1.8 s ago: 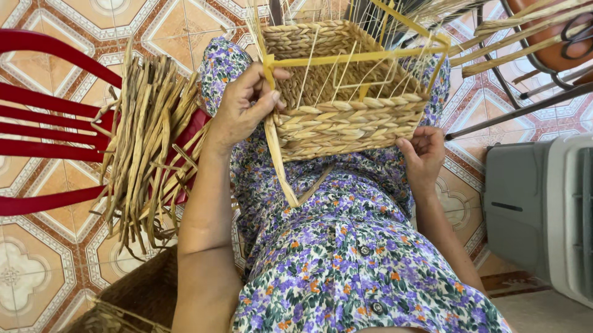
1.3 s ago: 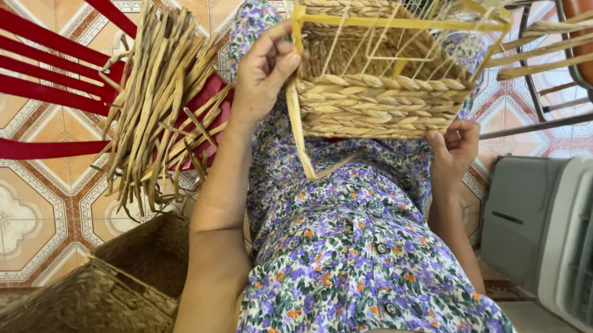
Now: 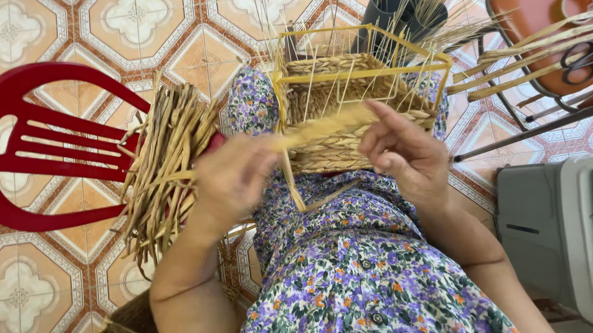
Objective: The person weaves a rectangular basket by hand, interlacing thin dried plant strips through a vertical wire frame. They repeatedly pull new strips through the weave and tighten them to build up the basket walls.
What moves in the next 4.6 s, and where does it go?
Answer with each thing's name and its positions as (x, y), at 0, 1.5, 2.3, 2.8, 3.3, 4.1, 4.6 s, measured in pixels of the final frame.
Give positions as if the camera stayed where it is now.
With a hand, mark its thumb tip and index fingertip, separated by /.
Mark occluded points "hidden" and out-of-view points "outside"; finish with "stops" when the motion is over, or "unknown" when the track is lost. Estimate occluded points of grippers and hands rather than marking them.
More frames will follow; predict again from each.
dried plant strip: (296, 137) (386, 133) (374, 127) (414, 132) (339, 136) (340, 158) (335, 159)
dried plant strip: (295, 192) (295, 192) (283, 181) (353, 128) (400, 135) (378, 113) (381, 130)
left hand: (272, 158)/(270, 142) (278, 118)/(286, 110) (255, 118)/(267, 109) (272, 121)/(287, 116) (292, 121)/(289, 115) (294, 123)/(292, 121) (295, 113)/(297, 110)
right hand: (390, 161)/(386, 123) (297, 128)/(300, 121) (297, 175)/(270, 170) (329, 130)/(319, 128) (347, 131)/(333, 109) (338, 127)/(344, 102) (330, 159)/(338, 141)

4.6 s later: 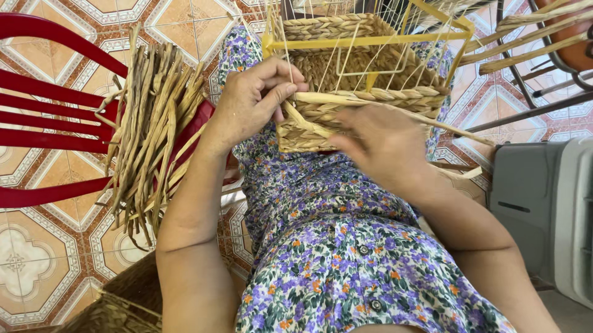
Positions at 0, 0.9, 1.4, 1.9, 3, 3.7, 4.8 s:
dried plant strip: (338, 140) (453, 44) (473, 102) (377, 164) (364, 127) (383, 98) (389, 102)
dried plant strip: (394, 110) (428, 144) (449, 164) (340, 110) hidden (391, 157) hidden
left hand: (295, 85)/(298, 81) (309, 97)/(308, 90) (312, 92)/(313, 93) (310, 94)/(317, 94) (318, 99)/(318, 91) (334, 109)/(343, 96) (352, 112)/(350, 90)
right hand: (333, 140)/(343, 120) (345, 93)/(340, 74) (319, 123)/(318, 111) (358, 118)/(370, 109) (332, 101)/(346, 78) (370, 113)/(384, 91) (408, 106)/(404, 92)

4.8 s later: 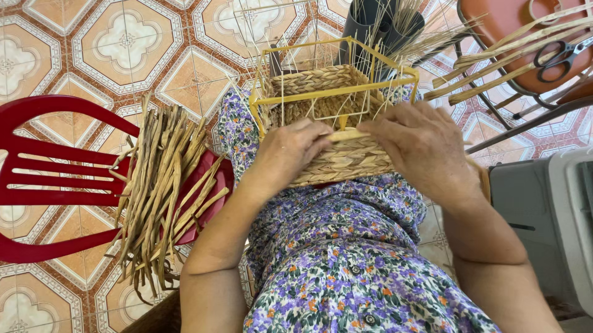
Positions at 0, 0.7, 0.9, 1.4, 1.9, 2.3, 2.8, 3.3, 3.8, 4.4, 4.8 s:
dried plant strip: (357, 135) (339, 155) (362, 181) (362, 178) (367, 147) (372, 145) (348, 140) (349, 137) (330, 122) (329, 119) (355, 128)
dried plant strip: hidden (430, 139) (390, 122) (343, 131) (353, 129) hidden hidden hidden hidden hidden (360, 150)
left hand: (328, 146)/(324, 129) (316, 129)/(313, 126) (326, 130)/(324, 127) (319, 124)/(324, 110) (326, 131)/(321, 116) (331, 148)/(329, 139) (330, 153)/(327, 145) (337, 162)/(334, 133) (322, 144)/(327, 119) (334, 135)/(333, 117) (330, 136)/(329, 124)
right hand: (372, 137)/(367, 127) (338, 132)/(335, 129) (339, 142)/(339, 130) (362, 136)/(375, 131) (380, 158)/(376, 143) (392, 122)/(388, 116) (353, 138)/(341, 127) (352, 135)/(349, 125) (349, 126)/(346, 123) (352, 127)/(355, 121) (368, 130)/(371, 128)

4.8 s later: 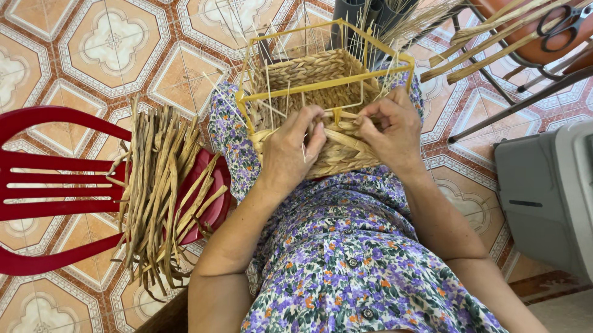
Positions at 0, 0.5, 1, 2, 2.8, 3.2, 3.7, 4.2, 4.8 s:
woven basket with yellow wire frame: (324, 100) (319, 98) (326, 99) (317, 102) (317, 103) (315, 105) (311, 106) stops
dried plant strip: (347, 117) (372, 110) (385, 110) (390, 111) (391, 113) (404, 116) (417, 127) (429, 148) (346, 130)
dried plant strip: (350, 142) (362, 147) (363, 138) (363, 138) (363, 138) (370, 143) (430, 137) (485, 112) (436, 192)
left hand: (320, 128)/(318, 114) (324, 126)/(315, 115) (310, 127)/(309, 116) (293, 162)/(273, 125) (293, 122)/(285, 125) (333, 142)/(344, 119) (337, 118)/(334, 111) (335, 113)/(331, 106) (327, 116)/(329, 110)
right hand: (361, 118)/(364, 116) (409, 112)/(418, 123) (437, 101)/(440, 111) (456, 106)/(437, 103) (427, 106)/(412, 109) (378, 157)/(389, 143) (348, 175)/(341, 169) (352, 129)/(347, 109) (344, 129)/(349, 123)

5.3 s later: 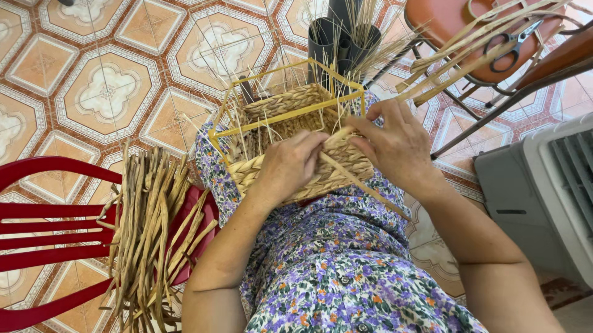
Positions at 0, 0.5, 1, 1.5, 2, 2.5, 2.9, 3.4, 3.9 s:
dried plant strip: (343, 136) (363, 140) (346, 145) (375, 209) (359, 180) (343, 171) (360, 174) (395, 84) (416, 110)
dried plant strip: (363, 187) (366, 182) (382, 107) (387, 111) (354, 141) (372, 133) (377, 136) hidden hidden
left hand: (324, 148)/(326, 138) (316, 140)/(321, 134) (330, 145)/(326, 143) (327, 140)/(324, 141) (331, 142)/(333, 139) (334, 147)/(326, 132) (338, 135)/(341, 134) (339, 135)/(329, 135) (341, 134)/(336, 130)
right hand: (353, 142)/(350, 123) (363, 144)/(364, 124) (354, 142)/(345, 136) (333, 158)/(329, 156) (361, 143)/(371, 133) (349, 185)/(356, 169) (354, 179)/(363, 164) (352, 145)/(350, 138) (352, 149)/(350, 144)

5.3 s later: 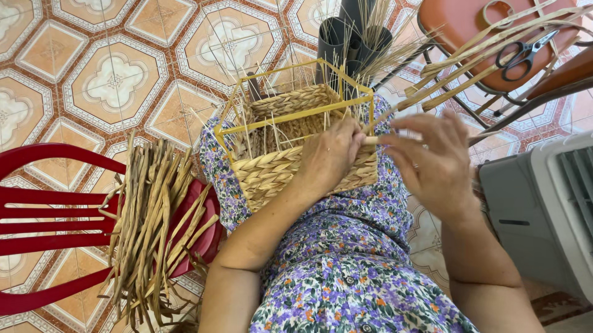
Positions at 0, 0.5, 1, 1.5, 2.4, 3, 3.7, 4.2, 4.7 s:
woven basket with yellow wire frame: (298, 134) (296, 131) (296, 134) (299, 138) (306, 137) (311, 139) (296, 133) (299, 130) (290, 131)
dried plant strip: (380, 141) (365, 144) (389, 167) (386, 171) (386, 177) stops
dried plant strip: hidden (375, 93) (387, 141) (373, 142) (375, 146) (377, 145) (378, 136) stops
left hand: (364, 136)/(355, 135) (350, 130)/(348, 129) (360, 134)/(359, 134) (365, 136)/(360, 131) (156, 218)/(146, 218) (146, 212)/(146, 217) (308, 189)/(312, 158) (321, 154)/(323, 142) (353, 139)/(351, 128)
right hand: (391, 152)/(390, 143) (370, 126)/(369, 124) (383, 148)/(392, 139) (381, 145)/(376, 147) (394, 141)/(386, 152) (397, 143)/(387, 149) (431, 181)/(418, 141) unknown

